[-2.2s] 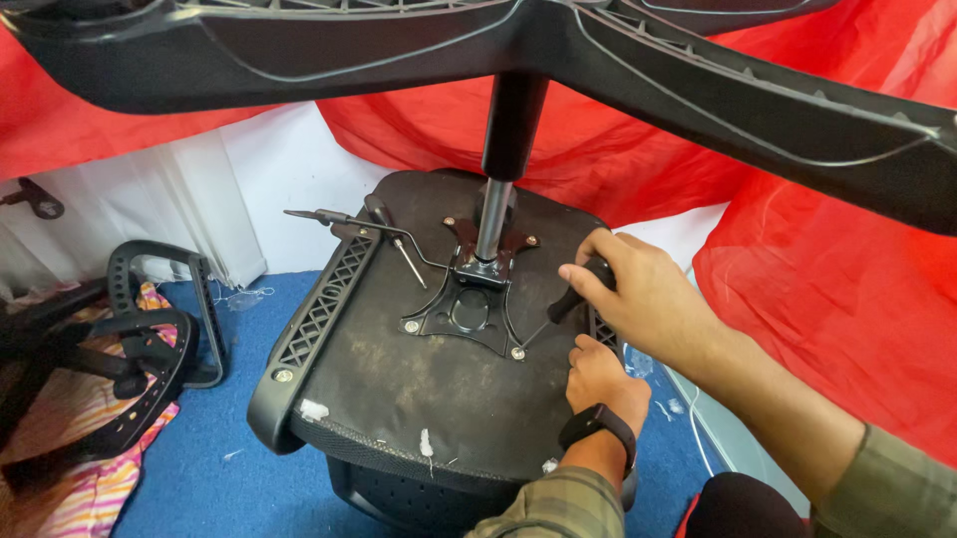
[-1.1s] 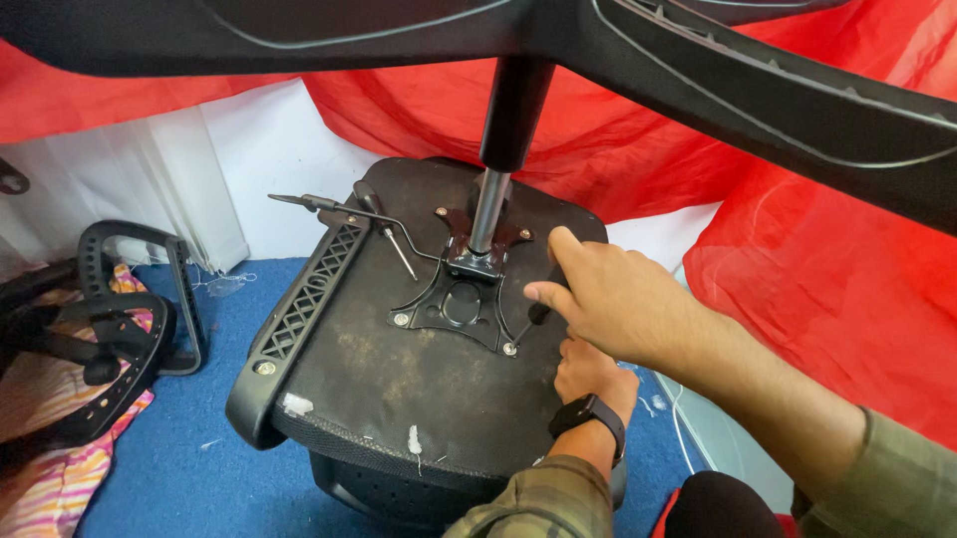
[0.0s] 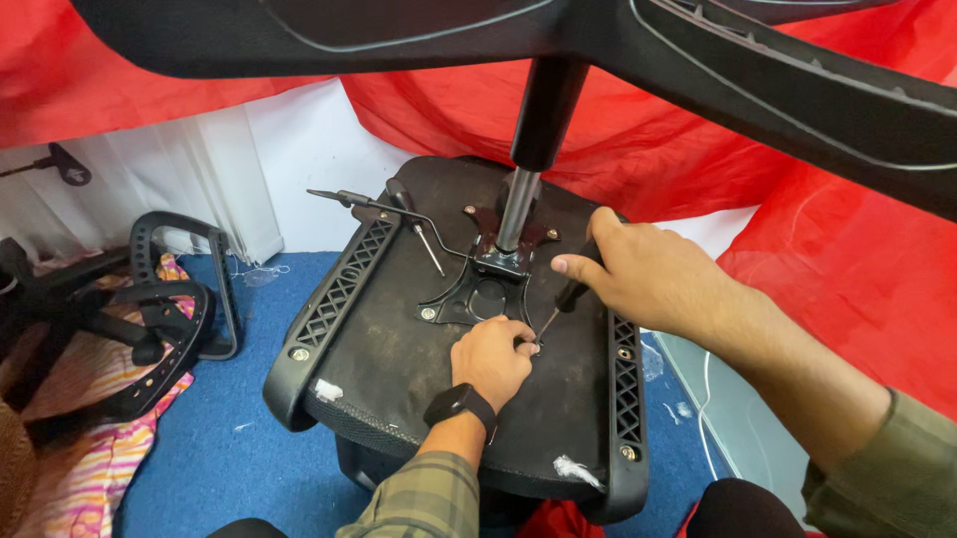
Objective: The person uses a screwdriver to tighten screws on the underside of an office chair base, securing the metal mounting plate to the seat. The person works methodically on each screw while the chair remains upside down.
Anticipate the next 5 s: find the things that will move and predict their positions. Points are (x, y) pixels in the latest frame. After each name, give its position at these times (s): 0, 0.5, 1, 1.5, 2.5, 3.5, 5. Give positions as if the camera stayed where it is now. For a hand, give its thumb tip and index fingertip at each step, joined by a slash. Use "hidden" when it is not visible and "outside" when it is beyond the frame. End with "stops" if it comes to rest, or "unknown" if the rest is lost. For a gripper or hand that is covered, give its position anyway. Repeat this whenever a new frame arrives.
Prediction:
black-handled screwdriver: (570, 294) (554, 306) (561, 301) (563, 296) (558, 293) (562, 295) (575, 301)
right hand: (581, 272)/(620, 256) (551, 277)/(581, 261) (560, 278)/(578, 253) (568, 298)/(560, 278) (550, 257)/(561, 227) (567, 280)/(573, 258) (577, 283)/(598, 251)

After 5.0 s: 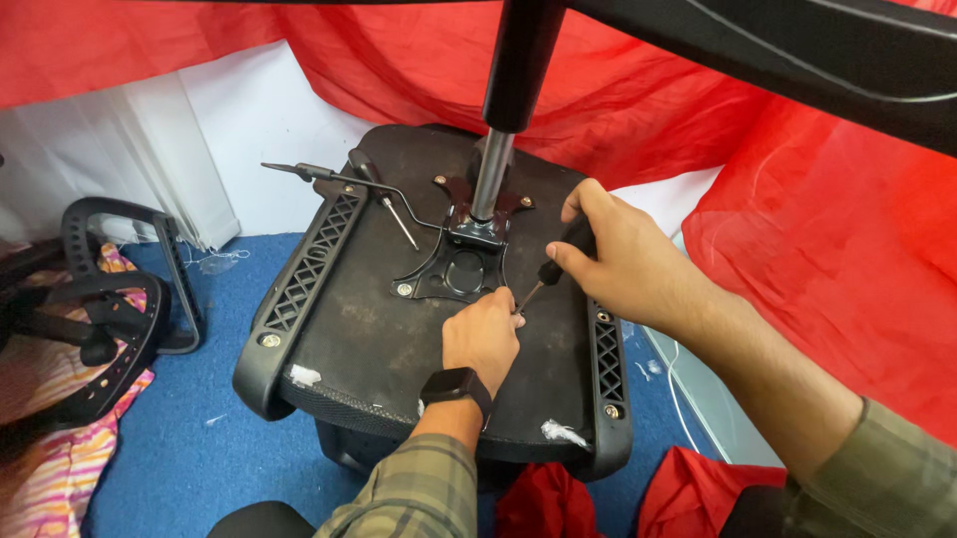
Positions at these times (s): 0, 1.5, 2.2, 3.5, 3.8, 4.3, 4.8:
black-handled screwdriver: (552, 269) (551, 261) (543, 254) (548, 250) (549, 256) (541, 251) (543, 247)
black office chair with wheeled base: (476, 236) (468, 230) (459, 224) stops
left hand: (520, 314)/(508, 315) (421, 278)/(408, 283) (475, 311)/(472, 285) (514, 315)/(509, 308) stops
right hand: (553, 250)/(572, 216) (559, 254)/(568, 222) (555, 260)/(539, 228) (560, 252)/(542, 200) (560, 230)/(587, 212) (532, 239)/(532, 216) (546, 238)/(532, 196)

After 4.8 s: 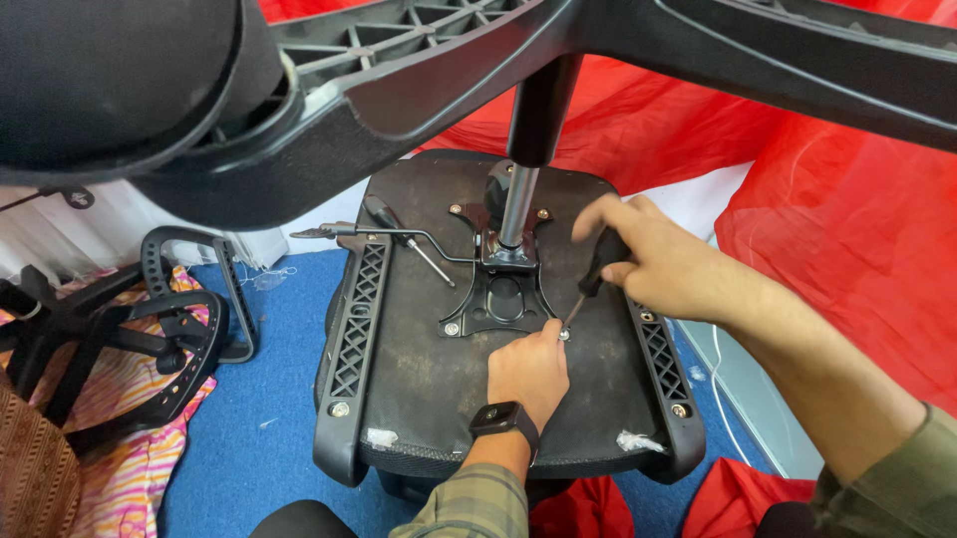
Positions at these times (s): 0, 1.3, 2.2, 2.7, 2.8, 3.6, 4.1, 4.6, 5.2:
right hand: (594, 272)/(577, 229) (580, 286)/(585, 241) (605, 255)/(647, 235) (594, 264)/(605, 249) (576, 281)/(569, 261) (593, 270)/(587, 247) (608, 265)/(601, 217) (599, 258)/(631, 205) (602, 289)/(584, 251)

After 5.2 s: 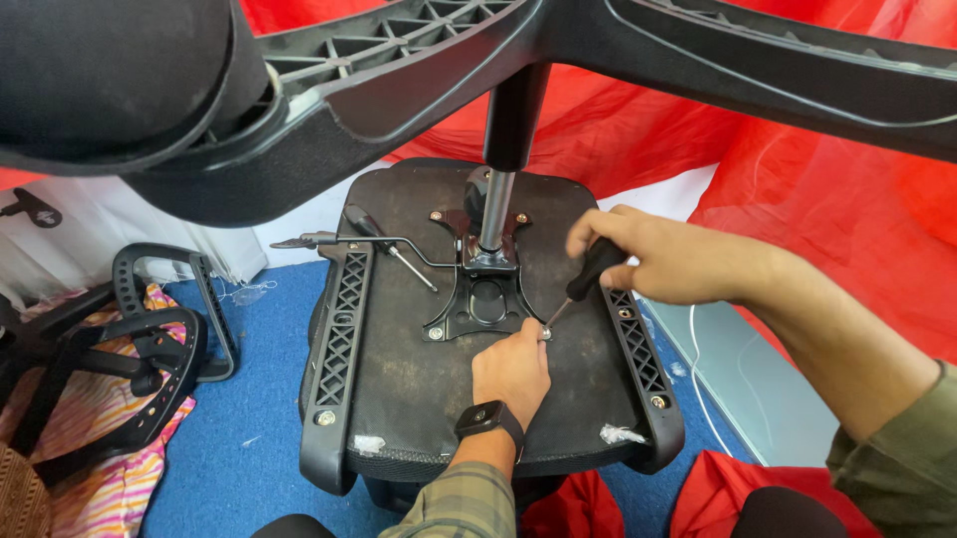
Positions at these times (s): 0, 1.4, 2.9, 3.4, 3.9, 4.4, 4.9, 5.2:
right hand: (579, 290)/(561, 253) (597, 248)/(638, 243) (611, 250)/(632, 254) (587, 305)/(573, 278) (577, 272)/(582, 205) (600, 250)/(633, 237) (606, 271)/(606, 247) (587, 252)/(610, 217)

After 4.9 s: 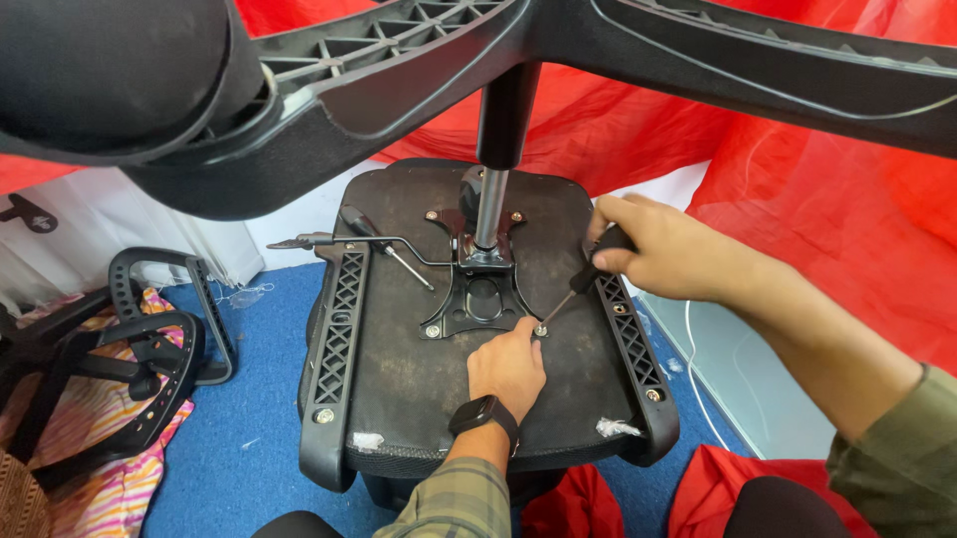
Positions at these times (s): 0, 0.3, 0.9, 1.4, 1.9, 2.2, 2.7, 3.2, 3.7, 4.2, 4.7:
right hand: (598, 266)/(598, 241) (579, 247)/(602, 212) (598, 240)/(623, 243) (596, 267)/(590, 256) (595, 281)/(584, 269) (608, 248)/(626, 250) (597, 266)/(601, 251) (595, 280)/(587, 261) (586, 270)/(590, 253) (594, 280)/(578, 255) (576, 258)/(597, 193)

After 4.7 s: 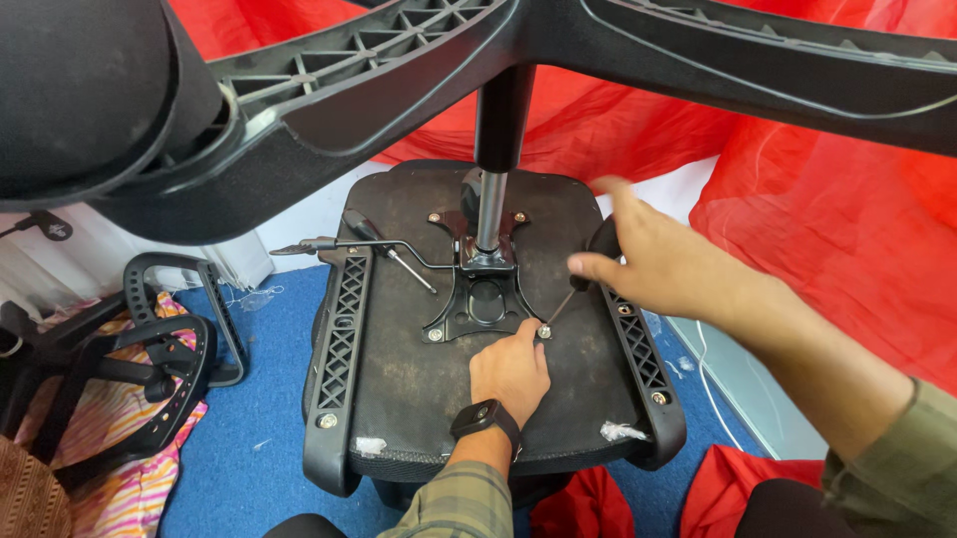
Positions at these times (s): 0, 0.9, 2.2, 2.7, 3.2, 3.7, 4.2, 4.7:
right hand: (575, 260)/(597, 194) (585, 267)/(615, 203) (581, 248)/(626, 229) (579, 257)/(591, 234) (571, 240)/(609, 232) (599, 247)/(642, 233) (587, 265)/(604, 240) (593, 256)/(623, 232)

